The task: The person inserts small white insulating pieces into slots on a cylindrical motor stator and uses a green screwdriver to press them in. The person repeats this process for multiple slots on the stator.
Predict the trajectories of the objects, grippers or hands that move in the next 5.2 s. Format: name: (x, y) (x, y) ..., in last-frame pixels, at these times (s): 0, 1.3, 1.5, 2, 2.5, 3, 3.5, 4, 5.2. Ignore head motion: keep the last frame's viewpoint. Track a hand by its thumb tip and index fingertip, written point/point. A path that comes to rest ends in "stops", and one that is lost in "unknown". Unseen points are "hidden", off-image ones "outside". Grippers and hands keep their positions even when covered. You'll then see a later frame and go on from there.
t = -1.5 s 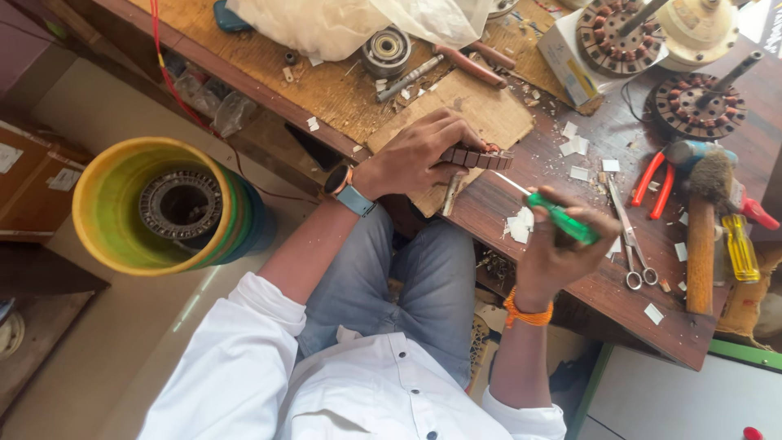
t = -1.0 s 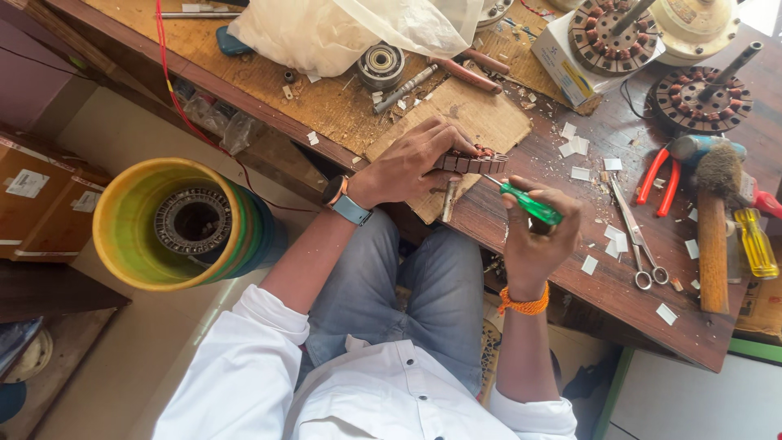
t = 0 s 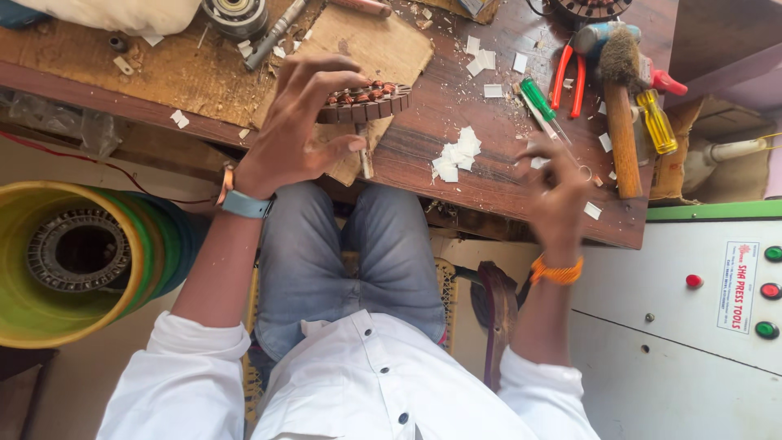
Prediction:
small white insulating piece: hidden (423, 217) (414, 219) (404, 214) (392, 203) (408, 196) (386, 217) (387, 214) (406, 197)
left hand: (367, 143)/(358, 85) (417, 225)/(419, 207) (408, 222)/(405, 217) (398, 213)/(401, 209) (387, 207)/(383, 198) (398, 204)/(397, 190) (381, 219)/(383, 213) (388, 216)/(375, 212) (385, 203)/(385, 187)
right hand: (517, 158)/(530, 132) (432, 220)/(426, 216) (415, 222)/(417, 216) (411, 212)/(410, 209) (397, 198)/(393, 195) (413, 195)/(416, 186) (388, 215)/(392, 211) (392, 207)/(392, 202) (411, 199)/(414, 196)

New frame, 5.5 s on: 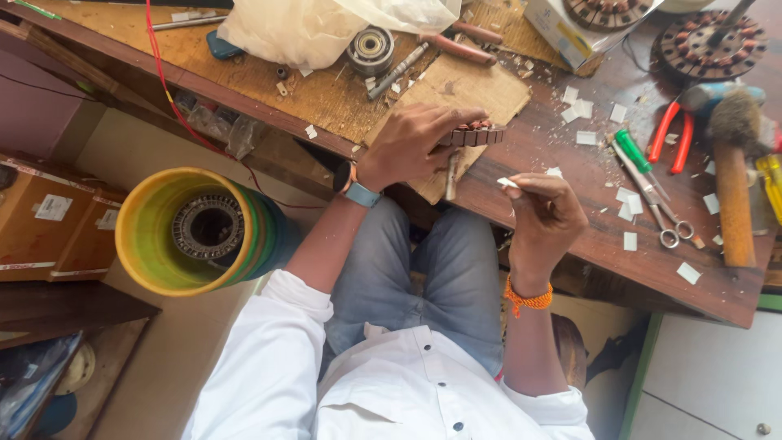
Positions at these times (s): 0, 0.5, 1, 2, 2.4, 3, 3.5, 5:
motor stator with copper windings and shaft: (463, 134) (459, 127) (451, 125) (463, 128) (461, 127) (442, 167) (445, 179) (439, 168)
small white insulating piece: (506, 183) (484, 128) (469, 125) (474, 126) (469, 125) hidden hidden hidden
left hand: (469, 149)/(497, 101) (477, 141)/(477, 53) (457, 129)/(464, 96) (468, 137)/(471, 109) (459, 139)/(459, 121) (440, 189)/(460, 143) (448, 193)/(442, 154) (444, 184)/(438, 166)
right hand: (510, 181)/(521, 181) (494, 131)/(496, 125) (479, 127)/(481, 117) (481, 137)/(481, 124) (480, 139)/(469, 124) (448, 170)/(465, 140) (452, 191)/(456, 149) (453, 182)/(460, 145)

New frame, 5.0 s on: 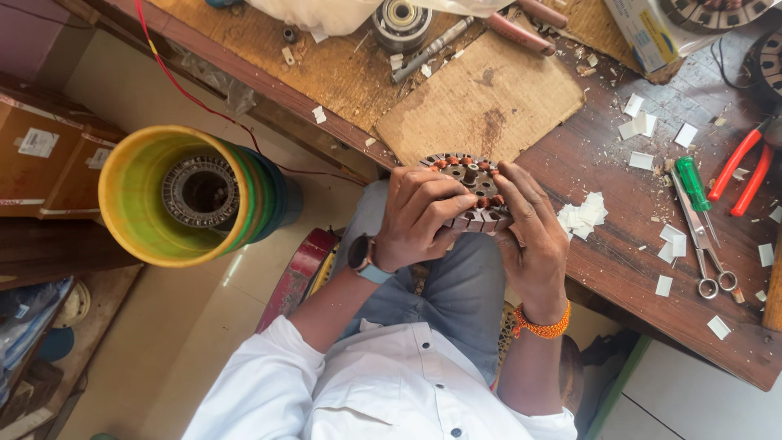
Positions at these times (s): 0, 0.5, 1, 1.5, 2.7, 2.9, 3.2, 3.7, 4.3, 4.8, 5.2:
motor stator with copper windings and shaft: (468, 196) (462, 194) (466, 185) (485, 154) (513, 130) stops
small white insulating piece: hidden hidden hidden hidden (613, 289) (562, 259) (536, 257) (519, 256) (531, 263) (509, 259) (496, 275)
left hand: (471, 219)/(468, 200) (455, 227)/(449, 187) (461, 203)/(453, 178) (468, 165)/(486, 136) (506, 257)/(516, 237) (515, 255)/(529, 230) (536, 267)/(541, 248) (513, 256)/(515, 251) (523, 269)/(527, 258) (500, 259)/(504, 251) (487, 277)/(487, 270)
right hand: (483, 219)/(499, 178) (469, 224)/(505, 176) (473, 205)/(499, 172) (607, 217)/(609, 194) (626, 287)/(631, 275) (568, 263)/(589, 244) (546, 257)/(554, 257) (525, 264)/(534, 258) (534, 254)/(542, 244) (511, 256)/(519, 257) (500, 278)/(505, 279)

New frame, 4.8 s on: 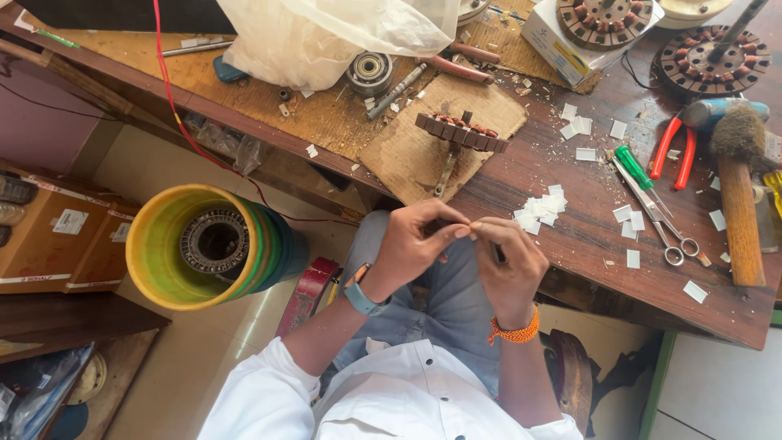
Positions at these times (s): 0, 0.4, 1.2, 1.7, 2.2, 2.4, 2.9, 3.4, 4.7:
motor stator with copper windings and shaft: (461, 132) (461, 132) (461, 132) (461, 132) (467, 133) (453, 129) (438, 143) (448, 136) (452, 138)
small white insulating piece: (472, 229) (462, 241) (446, 243) (461, 250) (542, 245) (542, 229) (452, 174) (458, 169) (491, 170)
left hand: (464, 229)/(467, 223) (455, 243)/(455, 239) (447, 256)/(449, 240) (450, 255)/(456, 246) (464, 138)/(487, 111) (446, 142)/(454, 111) (435, 155)/(434, 121) (453, 144)/(459, 114) (457, 144)/(461, 119)
right hand: (474, 228)/(479, 225) (465, 244)/(467, 240) (457, 248)/(463, 245) (467, 249)/(467, 250) (546, 250)/(545, 248) (547, 234)/(552, 228) (456, 170)/(454, 169) (464, 175)/(460, 168) (492, 170)/(495, 168)

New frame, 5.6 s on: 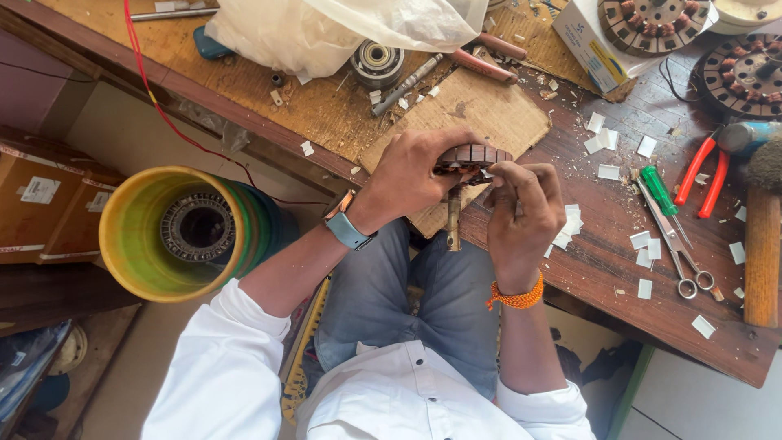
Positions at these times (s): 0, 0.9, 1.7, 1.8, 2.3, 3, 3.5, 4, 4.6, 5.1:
motor stator with copper windings and shaft: (467, 161) (463, 169) (469, 183) (469, 187) (464, 167) (457, 167) (451, 168) (441, 201) (441, 219) (439, 217)
small white insulating piece: (487, 174) (483, 176) (481, 196) (480, 199) (481, 176) (481, 172) (466, 175) hidden hidden hidden
left hand: (474, 174)/(483, 144) (475, 180)/(483, 149) (465, 199)/(481, 167) (468, 204)/(481, 170) (472, 185)/(468, 161) (471, 183)/(464, 161) (460, 188)/(453, 163) (443, 216)/(460, 168) (446, 231)/(431, 194) (449, 230)/(432, 205)
right hand: (502, 170)/(496, 164) (494, 184)/(490, 175) (490, 197)/(494, 196) (489, 204)/(494, 201) (507, 191)/(488, 179) (502, 183)/(487, 175) (485, 189)/(469, 175) (451, 210)/(472, 174) (446, 230)/(461, 185) (453, 224)/(457, 200)

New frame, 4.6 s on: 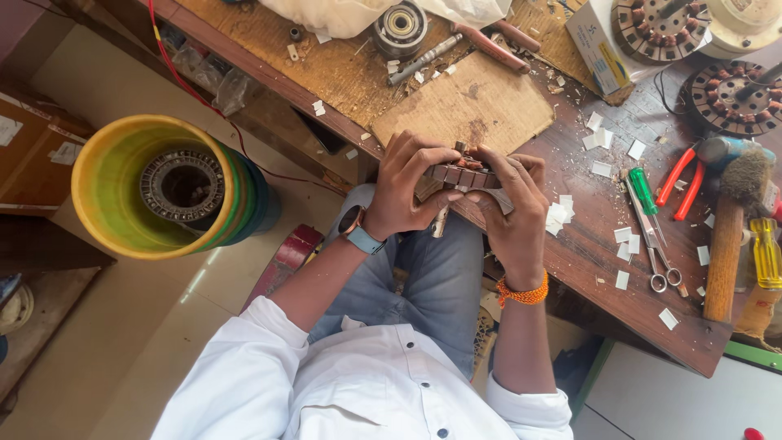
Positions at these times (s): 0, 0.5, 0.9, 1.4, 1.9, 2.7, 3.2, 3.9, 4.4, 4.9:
motor stator with copper windings and shaft: (463, 176) (460, 177) (453, 171) (453, 168) (449, 161) (475, 171) (499, 131) (487, 122) (477, 123) (481, 123)
green screwdriver: (645, 199) (645, 199) (645, 199) (645, 199) (645, 199) (645, 199) (660, 195) (683, 188) (556, 169) (541, 153)
left hand: (462, 192)/(453, 154) (464, 193)/(452, 165) (450, 196)/(446, 151) (457, 189)/(444, 158) (445, 184)/(451, 146) (466, 201)/(481, 159) (475, 149)/(508, 114) (474, 153)/(506, 100) (473, 147)/(488, 107) (476, 146)/(490, 106)
right hand: (460, 194)/(483, 147) (466, 190)/(476, 165) (465, 190)/(485, 151) (459, 178)/(474, 161) (462, 170)/(485, 123) (480, 194)/(499, 139) (637, 172)/(665, 146) (676, 193)/(699, 176) (561, 165)/(579, 156) (543, 141)/(552, 141)

